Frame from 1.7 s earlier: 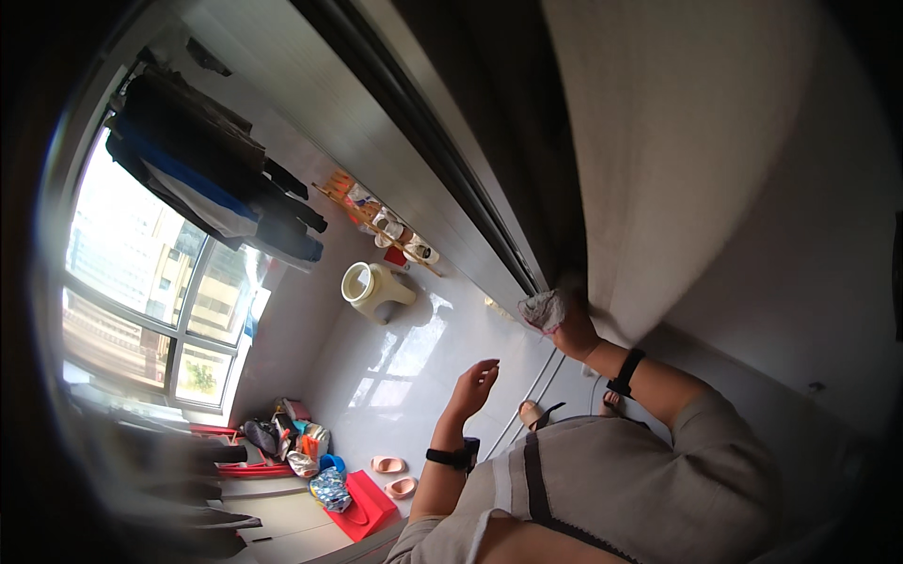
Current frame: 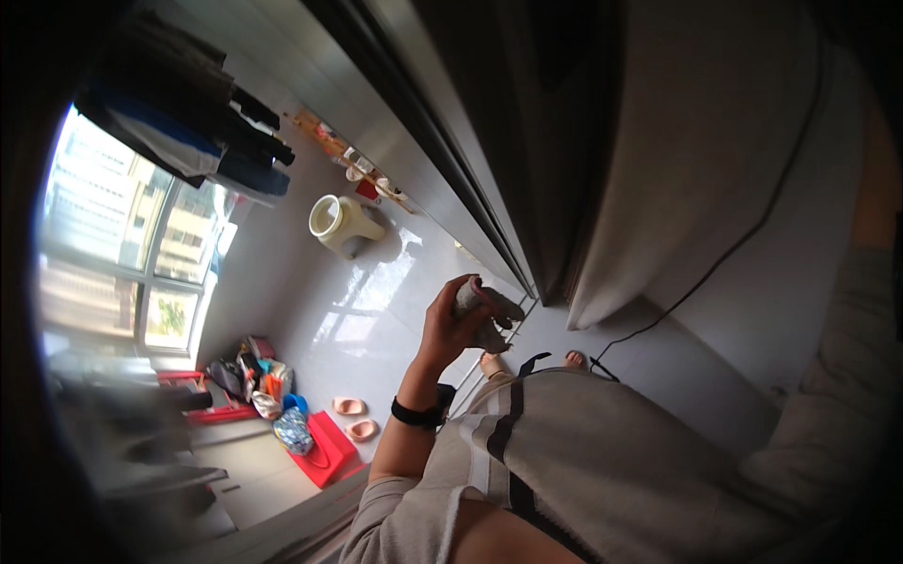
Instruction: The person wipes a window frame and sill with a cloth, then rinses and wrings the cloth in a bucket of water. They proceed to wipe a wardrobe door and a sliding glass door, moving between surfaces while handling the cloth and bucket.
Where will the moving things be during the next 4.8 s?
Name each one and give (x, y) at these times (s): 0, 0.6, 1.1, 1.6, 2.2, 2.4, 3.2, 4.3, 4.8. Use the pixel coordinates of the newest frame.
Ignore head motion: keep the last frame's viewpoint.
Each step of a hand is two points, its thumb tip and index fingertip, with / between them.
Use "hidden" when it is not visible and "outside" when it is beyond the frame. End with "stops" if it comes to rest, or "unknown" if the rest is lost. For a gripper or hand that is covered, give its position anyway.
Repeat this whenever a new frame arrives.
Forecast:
grey cloth with pink trim: (483, 310) (466, 336) (477, 351) (503, 338) (519, 290) (472, 254) (521, 273) (536, 304) (524, 287)
beige curtain: hidden hidden (615, 207) (486, 91) stops
left hand: (488, 309)/(478, 279) (462, 331)/(451, 304) (471, 349)/(463, 320) (488, 336)/(486, 306) (481, 302)/(482, 255) (448, 255)/(459, 245) (461, 302)/(464, 306) (490, 297)/(489, 298) (473, 300)/(474, 300)

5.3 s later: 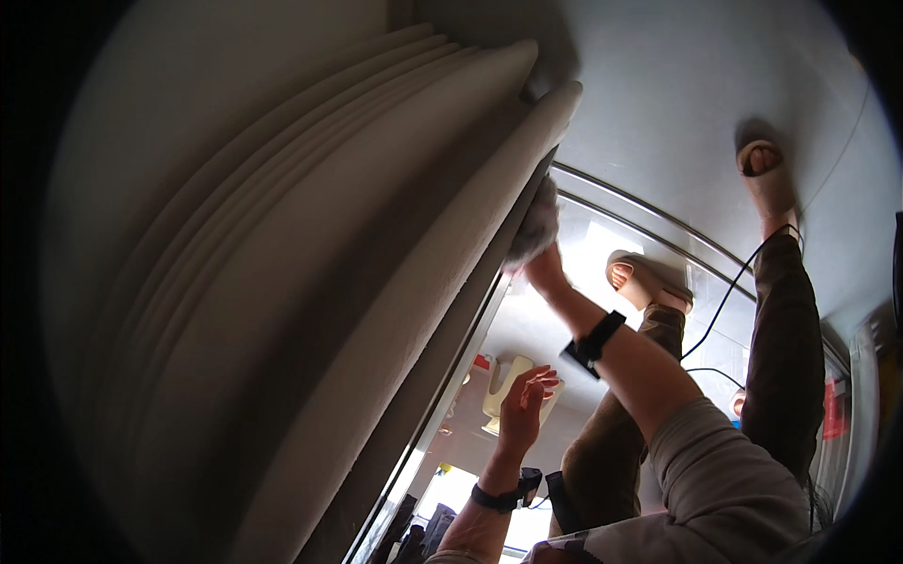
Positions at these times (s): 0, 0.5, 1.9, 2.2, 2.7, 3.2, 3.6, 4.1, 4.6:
grey cloth with pink trim: (533, 228) (548, 205) hidden hidden hidden hidden hidden hidden hidden
left hand: (540, 383)/(547, 368) (540, 399)/(548, 381) outside/(427, 555) outside/(419, 563) outside/(410, 555) (414, 545)/(407, 526) (418, 540)/(411, 522) outside outside
right hand: (512, 225)/(511, 203) (535, 206)/(531, 193) unknown

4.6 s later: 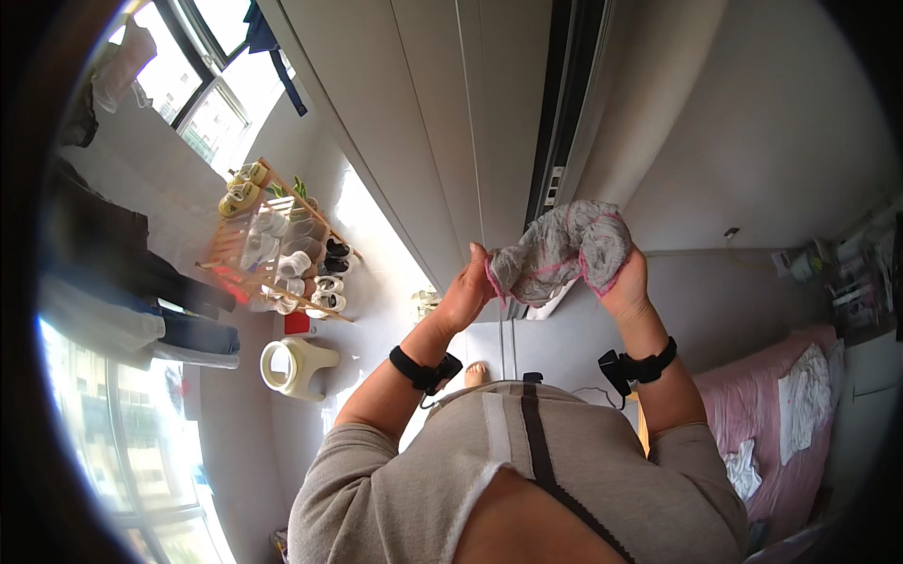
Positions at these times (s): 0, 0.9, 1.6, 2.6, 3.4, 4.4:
grey cloth with pink trim: (560, 251) (611, 180) (579, 84) (546, 201) (534, 226) (530, 263)
left hand: (477, 243)/(518, 256) (517, 273)/(524, 275) (470, 268)/(480, 272) (406, 172)/(353, 160) (400, 173)/(347, 161) (411, 236)/(378, 219)
right hand: (620, 232)/(600, 215) (637, 187)/(635, 173) (543, 127)/(553, 92) (538, 230)/(531, 212) (526, 246)/(514, 229) (510, 275)/(515, 262)

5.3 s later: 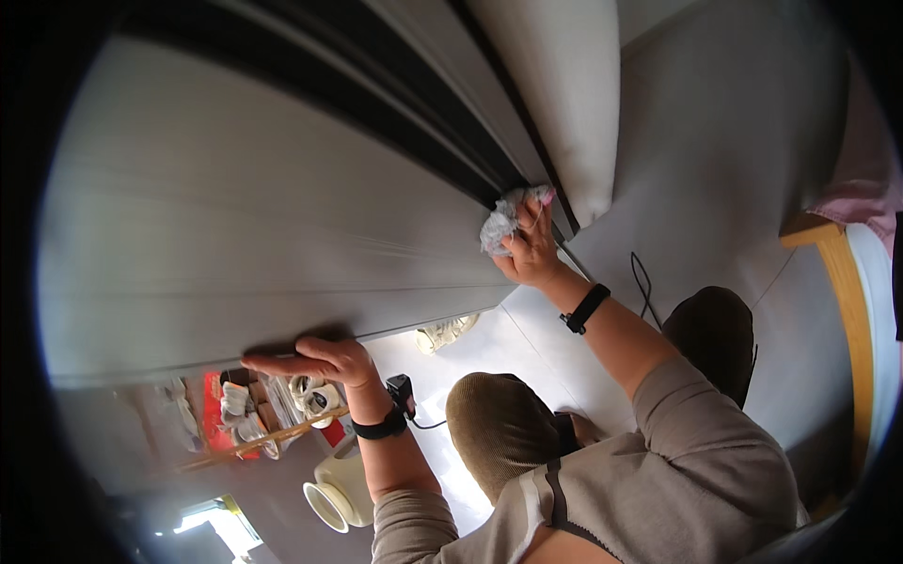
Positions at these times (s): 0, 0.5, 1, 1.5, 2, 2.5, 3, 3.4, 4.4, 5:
grey cloth with pink trim: (508, 221) (541, 255) (551, 255) (506, 249) (505, 275) (538, 261) (519, 254) (525, 274) (439, 324) (437, 316)
right hand: (489, 249)/(495, 237) (526, 271)/(539, 254) (543, 266)/(556, 254) (487, 274)/(510, 251) (483, 280)/(510, 270) (537, 254)/(545, 251) (493, 268)/(521, 246) (540, 268)/(525, 267) (458, 305)/(432, 305) (473, 279)/(439, 287)

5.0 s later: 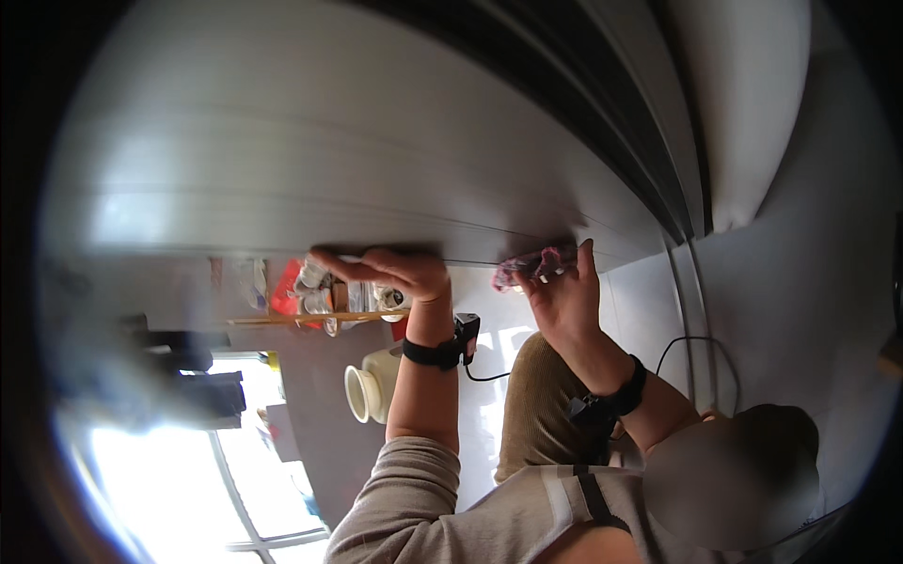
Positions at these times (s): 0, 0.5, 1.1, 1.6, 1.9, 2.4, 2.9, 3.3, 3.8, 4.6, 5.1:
grey cloth with pink trim: (536, 266) (443, 154) (477, 231) (395, 231) (428, 217) (600, 263) (622, 264) (534, 254) (567, 256) (458, 234) (425, 268)
left hand: (366, 256)/(308, 252) (419, 226)/(368, 219) (470, 291)/(436, 272) (404, 215)/(340, 209) (451, 196)/(373, 196) (617, 268)/(581, 246) (626, 275)/(603, 251) (551, 257)/(500, 226) (575, 267)/(544, 234) (478, 254)/(429, 215) (445, 286)/(399, 235)
right hand: (588, 243)/(551, 238) (438, 227)/(420, 117) (506, 264)/(462, 248) (391, 105)/(328, 105) (425, 81)/(359, 66) (368, 31)/outside (345, 26)/outside (362, 73)/(300, 49) (390, 73)/(323, 48) (491, 115)/(469, 95) (376, 65)/(266, 13)

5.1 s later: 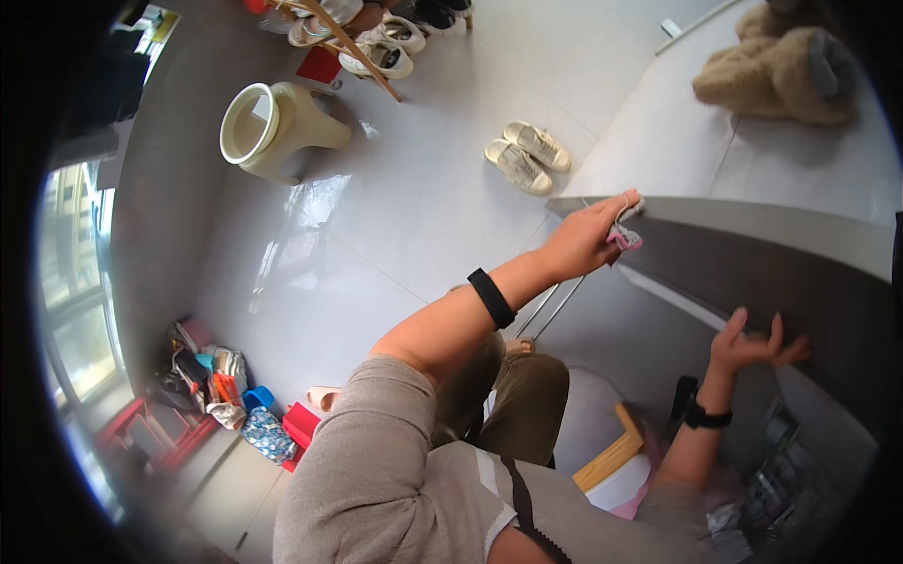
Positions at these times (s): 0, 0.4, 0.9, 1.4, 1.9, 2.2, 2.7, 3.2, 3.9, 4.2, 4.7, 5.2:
grey cloth with pink trim: (626, 228) (516, 238) (549, 261) hidden (894, 273) hidden hidden hidden hidden hidden hidden hidden
left hand: (617, 243)/(638, 194) (527, 245)/(529, 205) (561, 279)/(567, 213) unknown
right hand: (758, 305)/(790, 321) (743, 319)/(777, 312) (736, 330)/(762, 318) (683, 468)/(705, 452) (674, 497)/(689, 484) (687, 504)/(699, 495) (690, 496)/(695, 481) unknown

